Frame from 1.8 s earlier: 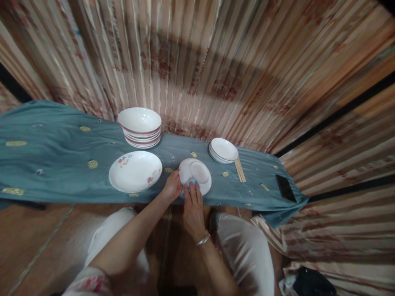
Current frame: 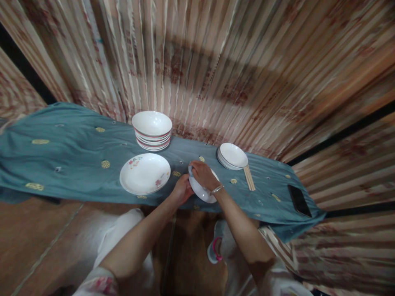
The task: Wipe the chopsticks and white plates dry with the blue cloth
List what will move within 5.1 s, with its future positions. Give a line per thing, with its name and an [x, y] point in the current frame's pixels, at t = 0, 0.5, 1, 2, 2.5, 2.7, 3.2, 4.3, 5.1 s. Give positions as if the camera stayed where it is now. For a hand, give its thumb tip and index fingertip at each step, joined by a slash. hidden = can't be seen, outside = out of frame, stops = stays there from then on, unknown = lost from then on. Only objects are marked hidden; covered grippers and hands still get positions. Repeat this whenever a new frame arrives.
blue cloth: [191, 169] [200, 166] [213, 171] [218, 187] [214, 197] [209, 200] [198, 196] [196, 181] [204, 174]
right hand: [194, 169]/[188, 168] [203, 164]/[198, 167] [215, 170]/[210, 170] [222, 189]/[220, 182] [215, 201]/[220, 190] [211, 205]/[216, 192] [202, 204]/[203, 188] [199, 178]/[195, 168] [208, 173]/[204, 166]

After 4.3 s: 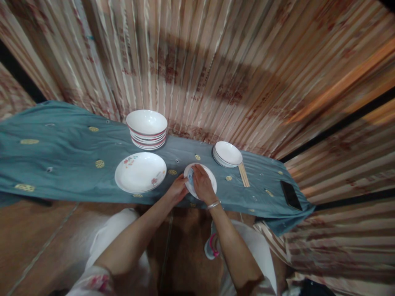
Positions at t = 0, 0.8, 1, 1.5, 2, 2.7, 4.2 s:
blue cloth: [192, 178] [200, 172] [203, 173] [208, 177] [208, 186] [200, 194] [194, 181]
right hand: [194, 175]/[191, 167] [203, 170]/[199, 164] [207, 171]/[204, 166] [212, 177]/[209, 171] [212, 186]/[213, 178] [204, 197]/[209, 185] [198, 175]/[197, 167]

